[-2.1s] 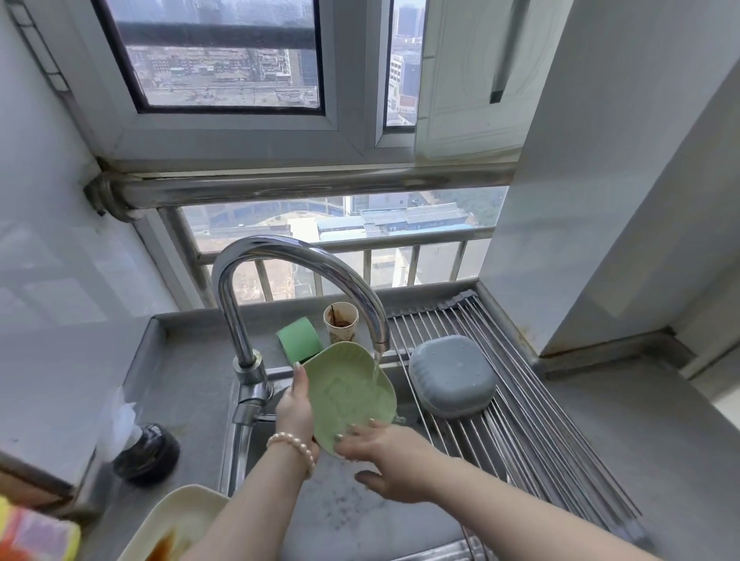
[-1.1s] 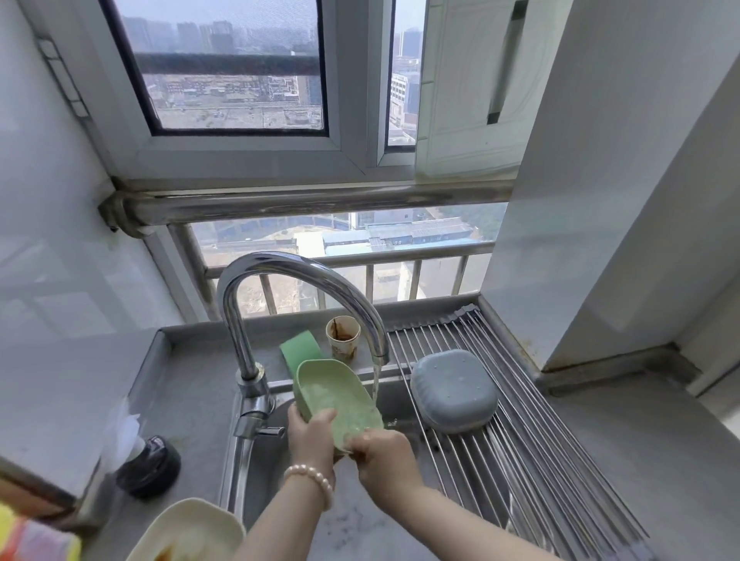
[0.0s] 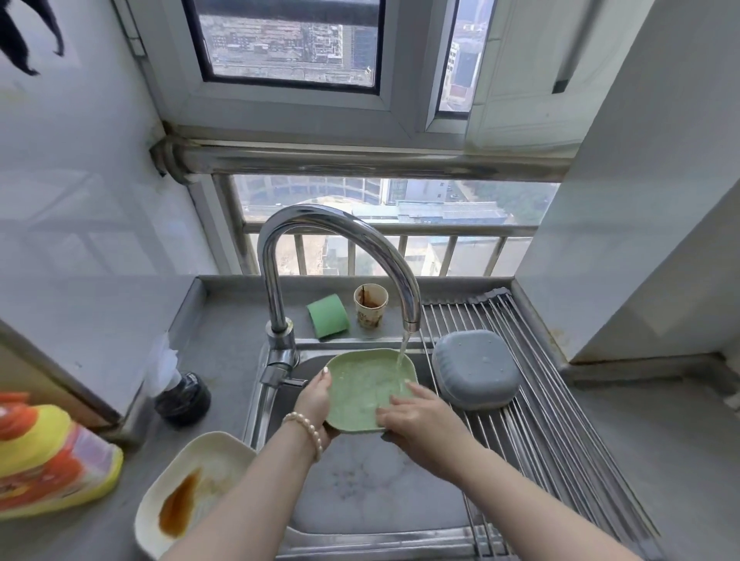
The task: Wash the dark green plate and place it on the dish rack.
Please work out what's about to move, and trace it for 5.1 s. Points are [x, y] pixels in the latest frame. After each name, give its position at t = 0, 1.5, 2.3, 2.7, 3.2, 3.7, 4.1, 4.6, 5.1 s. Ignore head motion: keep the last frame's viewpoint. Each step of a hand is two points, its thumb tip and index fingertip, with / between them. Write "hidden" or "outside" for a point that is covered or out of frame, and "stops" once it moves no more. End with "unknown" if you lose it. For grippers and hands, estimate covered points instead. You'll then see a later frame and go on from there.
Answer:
green square plate: [369, 389] [383, 373] [375, 380] [376, 400] [382, 410] [387, 407] [400, 420] [400, 379] [387, 395]
left hand: [328, 372]/[347, 369] [333, 361]/[352, 366] [328, 361]/[345, 367] [332, 381]/[348, 401] [352, 389]/[358, 400] [385, 390]/[349, 387] [388, 370]/[371, 395] [351, 349]/[371, 365] [356, 381]/[363, 376]
right hand: [391, 448]/[386, 440] [348, 412]/[340, 399] [345, 422]/[334, 406] [415, 392]/[400, 366] [383, 378]/[414, 392] [411, 378]/[409, 373] [415, 388]/[418, 392] [375, 362]/[399, 331] [379, 415]/[398, 431]

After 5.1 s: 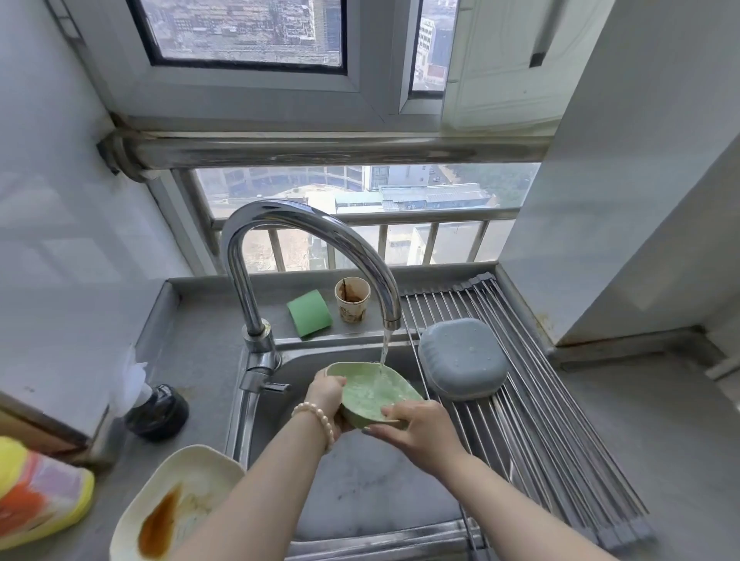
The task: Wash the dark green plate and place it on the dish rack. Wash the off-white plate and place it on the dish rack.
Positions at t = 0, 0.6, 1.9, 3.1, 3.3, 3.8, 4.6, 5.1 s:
green square plate: [372, 393] [363, 381] [375, 398] [385, 376] [380, 386] [396, 397] [459, 373] [494, 306]
off-white square plate: [175, 505] [175, 505] [175, 505] [175, 505] [175, 505] [175, 505] [190, 527] [190, 526]
chrome faucet lever handle: [274, 386] [274, 386] [274, 386] [274, 386] [274, 386] [285, 369] stops
left hand: [340, 380]/[347, 375] [350, 347]/[334, 372] [376, 361]/[344, 340] [330, 429]/[331, 407] [280, 438]/[287, 418] [291, 403]/[298, 390] [229, 448]/[249, 432] [225, 449]/[233, 444]
right hand: [364, 418]/[386, 430] [393, 330]/[401, 337] [399, 339]/[381, 366] [418, 386]/[421, 347] [409, 399]/[411, 365] [426, 383]/[424, 358] [492, 337]/[470, 317] [535, 299]/[540, 275]

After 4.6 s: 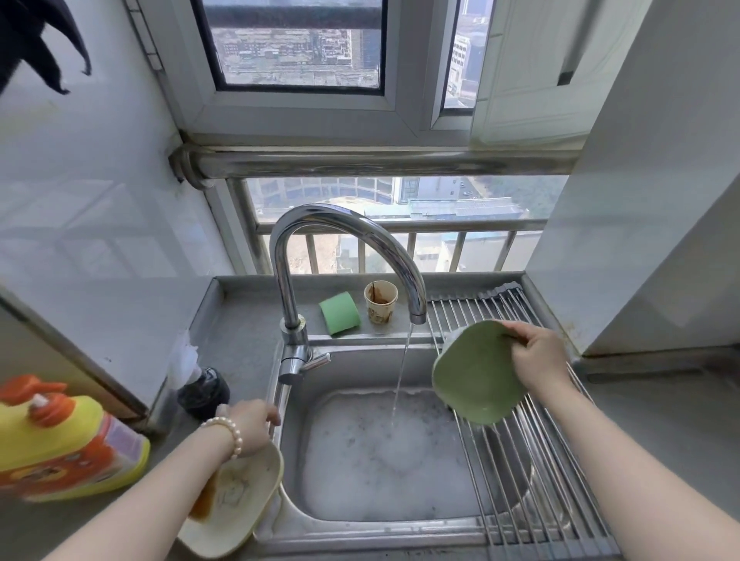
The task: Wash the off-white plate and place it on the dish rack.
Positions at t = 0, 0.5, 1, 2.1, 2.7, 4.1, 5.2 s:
green square plate: [481, 371] [517, 310] [482, 351] [486, 358] stops
off-white square plate: [231, 490] [231, 490] [234, 486] [344, 448] [359, 423] [369, 403] [359, 419]
left hand: [265, 428]/[283, 416] [261, 429]/[268, 426] [269, 428]/[269, 422] [327, 409]/[330, 419] [321, 389]/[334, 390] [338, 378]/[344, 374] [334, 405]/[342, 390]
right hand: [514, 340]/[493, 320] [559, 305]/[565, 283] [491, 407]/[485, 371] [389, 412]/[382, 386] [342, 483]/[348, 442] [418, 442]/[409, 444] [396, 468]/[405, 458]

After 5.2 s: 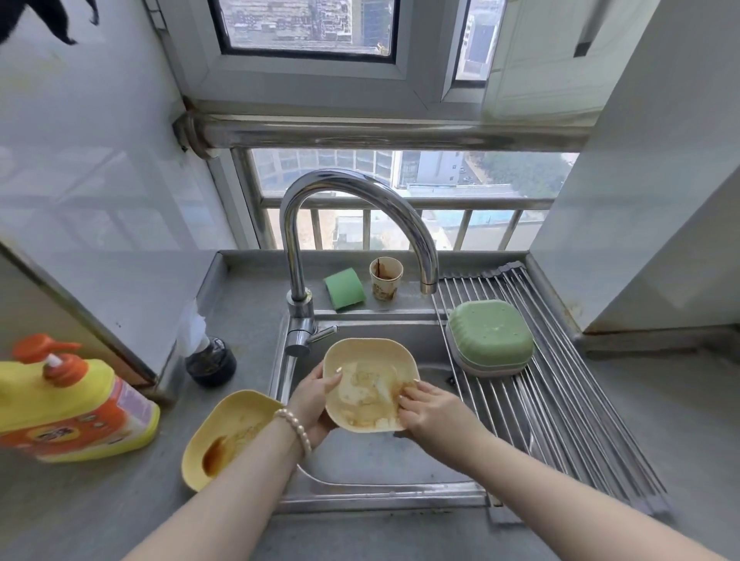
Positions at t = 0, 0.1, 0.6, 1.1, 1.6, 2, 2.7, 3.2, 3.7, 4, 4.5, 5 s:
off-white square plate: [370, 384] [371, 373] [409, 391] [382, 395] [388, 350] [390, 400] [392, 399] [407, 366] [404, 353] [395, 346] [393, 358] [395, 360]
chrome faucet lever handle: [323, 334] [323, 334] [323, 334] [323, 334] [323, 334] [323, 334] [313, 347] stops
left hand: [342, 374]/[349, 361] [354, 384]/[355, 369] [356, 376]/[382, 382] [351, 393]/[365, 389] [358, 340]/[378, 353] [345, 381]/[356, 386] [337, 384]/[335, 373] [387, 346]/[379, 341] [376, 348]/[389, 360] [355, 330]/[366, 331] [346, 341]/[388, 356] [349, 336]/[386, 360]
right hand: [402, 435]/[410, 426] [396, 421]/[399, 429] [350, 402]/[371, 368] [398, 406]/[409, 409] [381, 333]/[388, 320] [388, 349]/[392, 346] [334, 356]/[333, 345] [405, 390]/[426, 391] [396, 370]/[414, 330] [366, 381]/[367, 356] [361, 396]/[368, 371] [361, 408]/[359, 380]

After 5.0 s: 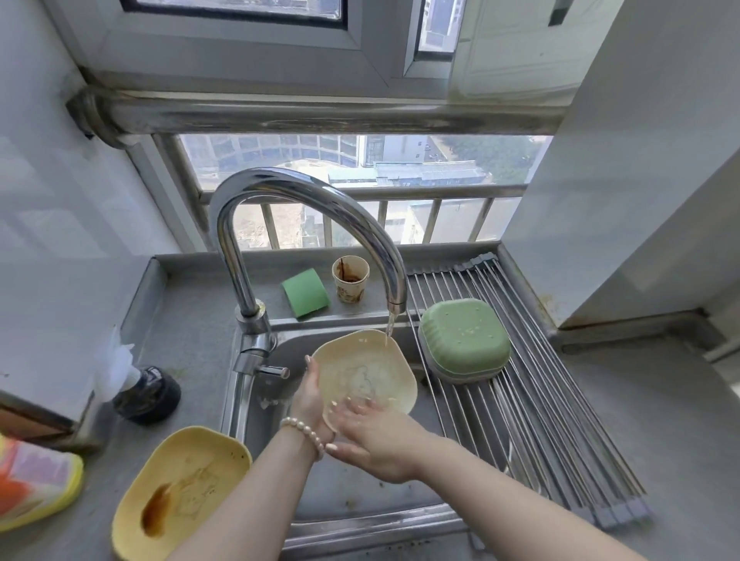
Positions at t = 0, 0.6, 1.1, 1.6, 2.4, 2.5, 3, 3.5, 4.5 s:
off-white square plate: [364, 377] [359, 368] [374, 360] [364, 362] [376, 398] [379, 393] [384, 402] [365, 398] [366, 406]
left hand: [311, 353]/[355, 374] [332, 325]/[342, 345] [347, 316]/[337, 351] [292, 369]/[292, 370] [322, 353]/[332, 370] [329, 347]/[332, 371] [391, 330]/[384, 335] [387, 334]/[367, 341] [385, 335]/[351, 355]
right hand: [327, 441]/[325, 404] [375, 359]/[406, 380] [416, 321]/[402, 337] [325, 400]/[320, 378] [358, 329]/[377, 342] [385, 328]/[383, 339] [411, 340]/[401, 350] [389, 331]/[373, 349] [396, 335]/[384, 362]

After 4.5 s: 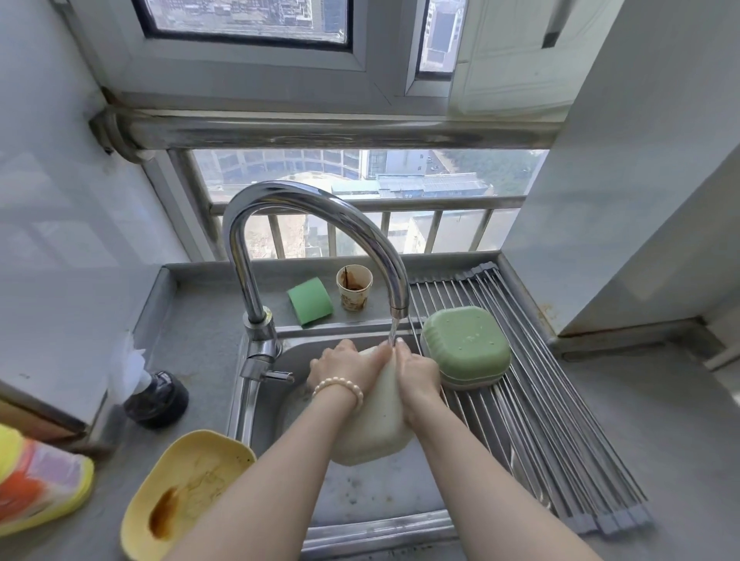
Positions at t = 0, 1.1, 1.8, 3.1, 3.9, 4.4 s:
off-white square plate: [370, 411] [365, 391] [346, 366] [387, 406] [363, 374] [359, 359]
left hand: [388, 341]/[355, 361] [329, 359]/[335, 374] [299, 362]/[320, 371] [345, 349]/[351, 364] [315, 369]/[327, 367] [314, 367]/[331, 371]
right hand: [399, 341]/[387, 367] [384, 322]/[395, 336] [349, 324]/[384, 328] [383, 336]/[388, 343] [393, 332]/[388, 335] [404, 321]/[401, 336]

